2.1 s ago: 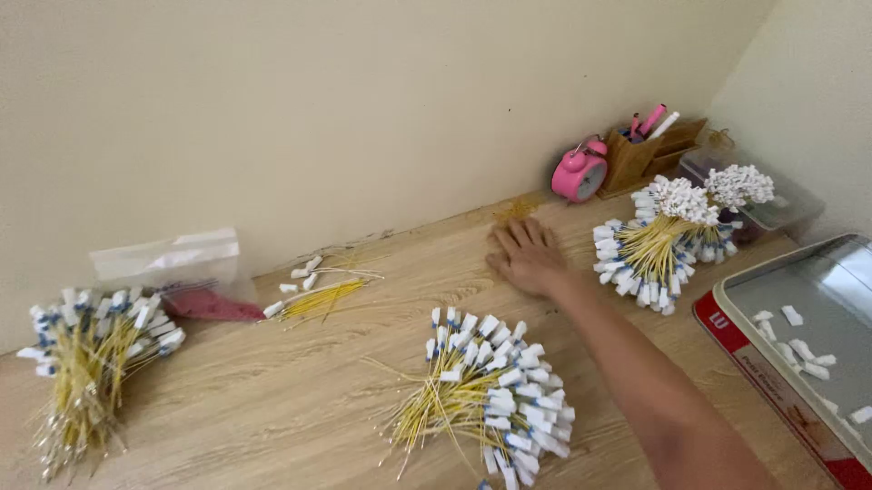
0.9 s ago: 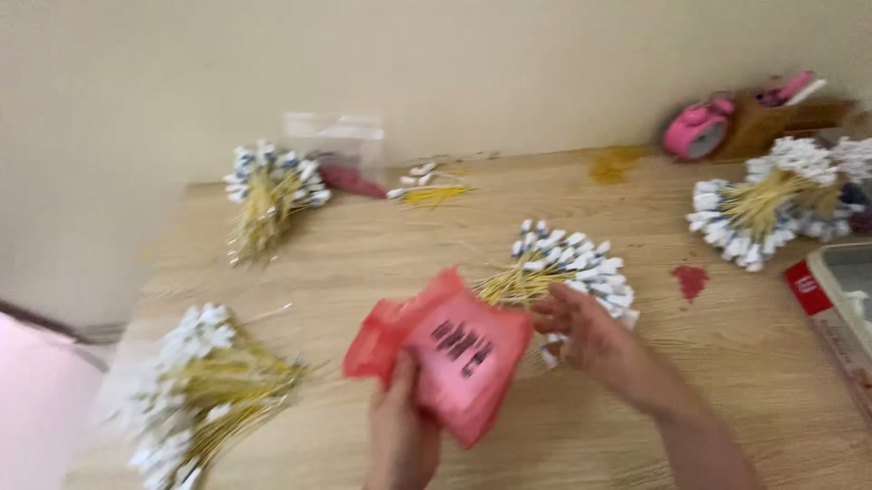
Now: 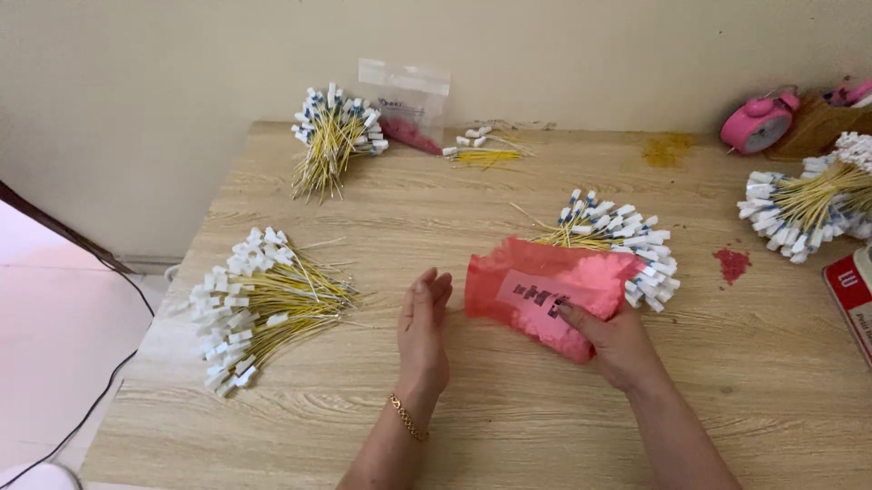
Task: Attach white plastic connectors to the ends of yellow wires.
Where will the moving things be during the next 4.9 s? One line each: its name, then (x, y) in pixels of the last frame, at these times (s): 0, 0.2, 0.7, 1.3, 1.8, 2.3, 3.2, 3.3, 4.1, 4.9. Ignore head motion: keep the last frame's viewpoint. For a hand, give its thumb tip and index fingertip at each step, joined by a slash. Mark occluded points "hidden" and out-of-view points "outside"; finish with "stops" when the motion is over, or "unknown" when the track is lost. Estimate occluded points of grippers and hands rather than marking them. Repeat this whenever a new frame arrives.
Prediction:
red plastic bag: (548, 295) (543, 298) (545, 297) (555, 297) (571, 294) (579, 294) (562, 239) (564, 226) (603, 111) (626, 101)
left hand: (417, 286)/(433, 271) (421, 290)/(440, 274) (419, 291)/(440, 276) (420, 294)/(439, 279) (420, 294)/(439, 280) (418, 294)/(436, 280) (507, 229)/(511, 226) (518, 216)/(521, 212) (455, 268)/(449, 242) (491, 341)/(476, 300)
right hand: (566, 308)/(572, 276) (559, 309)/(568, 276) (561, 311)/(567, 280) (573, 313)/(578, 284) (585, 309)/(589, 283) (593, 306)/(596, 280) (595, 292)/(576, 276) (606, 260)/(662, 203) (611, 115)/(644, 81) (576, 264)/(566, 265)

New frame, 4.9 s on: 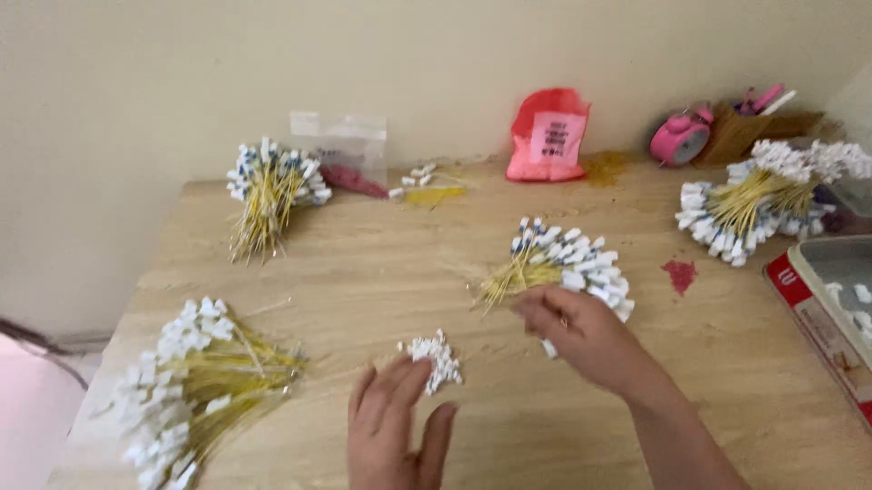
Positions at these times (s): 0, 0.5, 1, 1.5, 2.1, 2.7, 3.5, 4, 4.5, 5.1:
yellow wire with white plug: (525, 310) (503, 411) (467, 421) (461, 424) (498, 404) (497, 397) (477, 431) (484, 424) (480, 427) (487, 416)
left hand: (449, 405)/(428, 365) (446, 404)/(449, 404) (452, 393)/(456, 384) (455, 394)/(458, 383) (458, 386)/(455, 371) (460, 375)/(456, 370) (453, 388)/(465, 391) (440, 388)/(449, 379) (445, 394)/(456, 383) (459, 403)/(465, 397)
right hand: (529, 305)/(522, 303) (550, 362)/(541, 360) (471, 387)/(465, 380) (474, 383)/(473, 391) (491, 377)/(490, 383) (494, 375)/(494, 384) (480, 395)/(482, 394) (486, 392)/(486, 397) (479, 394)/(483, 401) (474, 395)/(479, 399)

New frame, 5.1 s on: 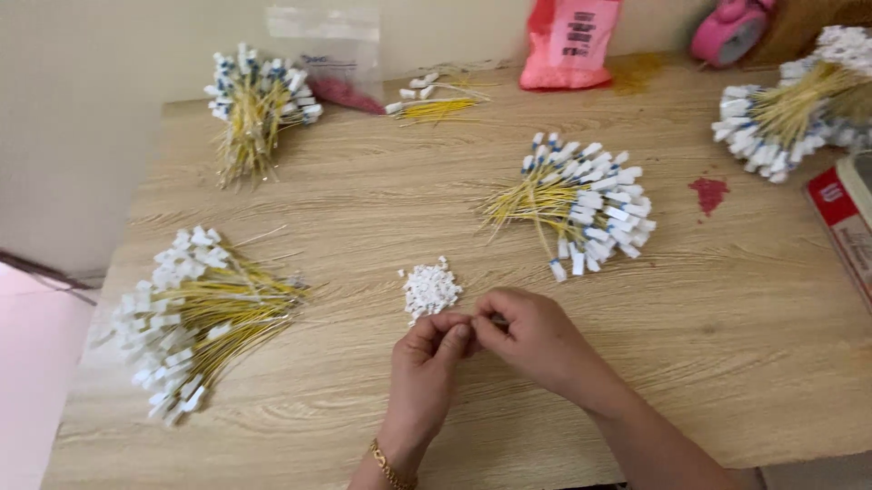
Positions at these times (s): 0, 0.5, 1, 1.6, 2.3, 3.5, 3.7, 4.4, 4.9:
yellow wire with white plug: (482, 320) (498, 332) stops
yellow wire with white plug: (541, 235) (542, 232) (509, 315) (478, 320) (481, 315) (493, 311) (496, 308) (489, 321) (492, 322)
left hand: (463, 328)/(470, 323) (457, 335)/(454, 319) (493, 318)/(489, 307) (465, 322)/(466, 319) (452, 317)/(463, 314) (397, 273)/(388, 262) (407, 269)/(400, 267) (457, 327)/(466, 315) (456, 328)/(461, 316)
right hand: (478, 319)/(483, 323) (551, 267)/(569, 262) (517, 320)/(526, 300) (480, 324)/(480, 313) (486, 319)/(486, 320) (490, 314)/(492, 320) (493, 311)/(495, 318) (489, 321)/(492, 328) (489, 327)/(493, 328)

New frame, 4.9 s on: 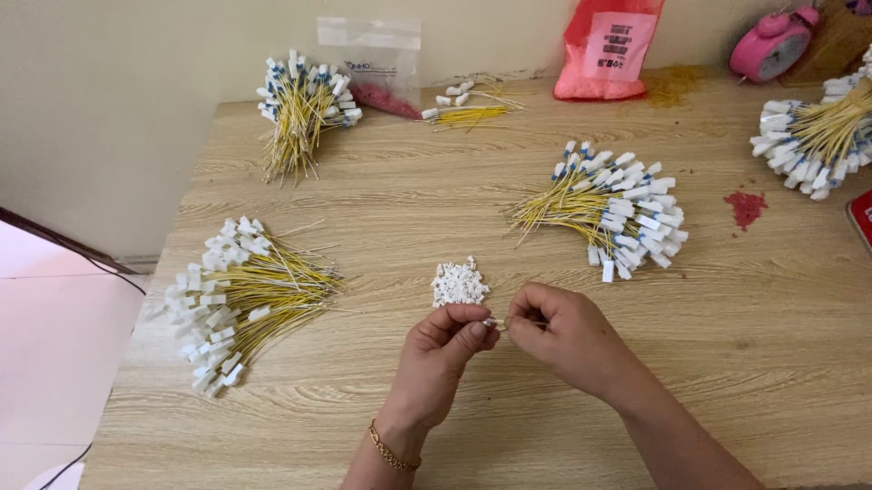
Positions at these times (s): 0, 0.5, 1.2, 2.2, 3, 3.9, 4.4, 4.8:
yellow wire with white plug: (515, 323) (521, 327) (511, 327) (528, 343) stops
yellow wire with white plug: hidden hidden hidden hidden (554, 189) (521, 300) (487, 308) (494, 307)
small white connector: (489, 323) (493, 325) hidden hidden hidden (470, 354) stops
left hand: (480, 327)/(485, 315) (483, 328)/(489, 317) (493, 328)/(497, 323) (486, 353)/(491, 342) (484, 346)/(486, 327) (474, 319)/(480, 318) (478, 318)/(486, 317) (480, 320)/(486, 308)
right hand: (513, 327)/(516, 328) (511, 328)/(521, 327) (509, 327)/(512, 328) (570, 153)/(556, 145) (590, 161)/(592, 155) (566, 304)/(567, 289) (489, 321)/(484, 310) (502, 309)/(502, 310)

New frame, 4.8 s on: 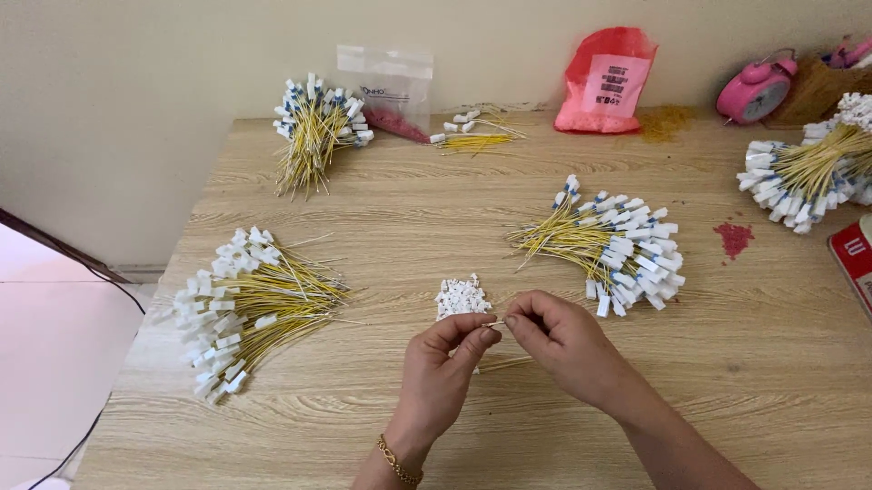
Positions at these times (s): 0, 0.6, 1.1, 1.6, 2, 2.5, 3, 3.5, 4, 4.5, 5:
yellow wire with white plug: (501, 321) (500, 323) (506, 329) (520, 325) (543, 311) (528, 312) (519, 329) (523, 333) (524, 334) (519, 335) (530, 354)
small white connector: hidden hidden hidden hidden hidden (492, 294) (495, 327) (495, 331) (497, 333) (497, 335) hidden
left hand: (488, 333)/(494, 322) (489, 331)/(493, 328) (483, 330)/(491, 329) (467, 299)/(465, 290) (483, 270)/(461, 270) (487, 299)/(488, 295) (483, 329)/(492, 320) (485, 332)/(495, 325) (484, 333)/(493, 327) (488, 335)/(493, 328) (475, 356)/(477, 348)
right hand: (510, 323)/(510, 325) (505, 327)/(502, 332) (508, 330)/(511, 338) (517, 331)/(517, 332) (543, 313)/(542, 318) (529, 313)/(529, 321) (516, 330)/(521, 339) (515, 337)/(521, 337) (516, 339)/(523, 338) (507, 336)/(511, 340) (562, 213)/(560, 208)

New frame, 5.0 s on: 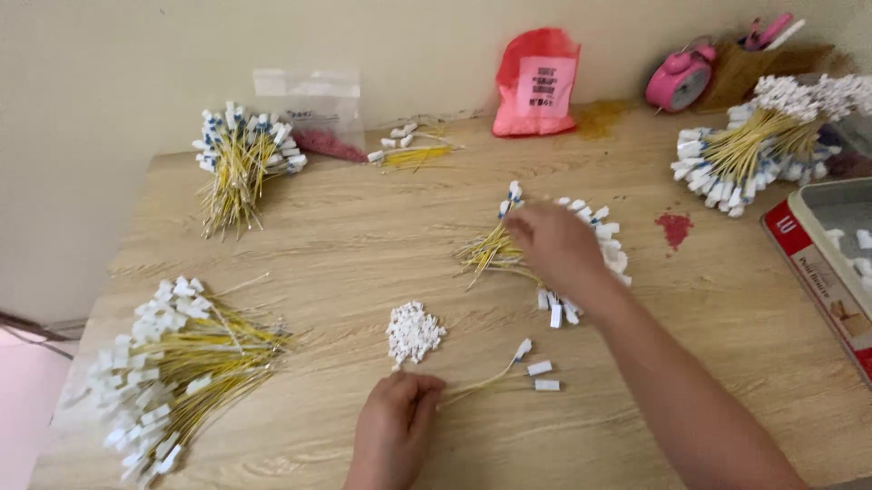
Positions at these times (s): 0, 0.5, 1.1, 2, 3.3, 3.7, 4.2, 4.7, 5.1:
yellow wire with white plug: hidden (499, 235) (469, 350) (447, 358) (457, 377) (459, 376) (467, 378) stops
left hand: (434, 396)/(435, 387) (432, 390)/(430, 367) (442, 365)/(439, 359) (423, 369)/(434, 359) (404, 383)/(395, 380) (416, 375)/(423, 371) (418, 374)/(436, 368) (425, 374)/(440, 369) (433, 376)/(447, 372)
right hand: (507, 235)/(505, 229) (523, 212)/(513, 204) (508, 352)/(495, 334) (455, 361)/(452, 364) (455, 379)/(460, 386) (457, 377)/(464, 382) (456, 384)/(463, 382) (456, 387)/(463, 380) (453, 387)/(457, 387)

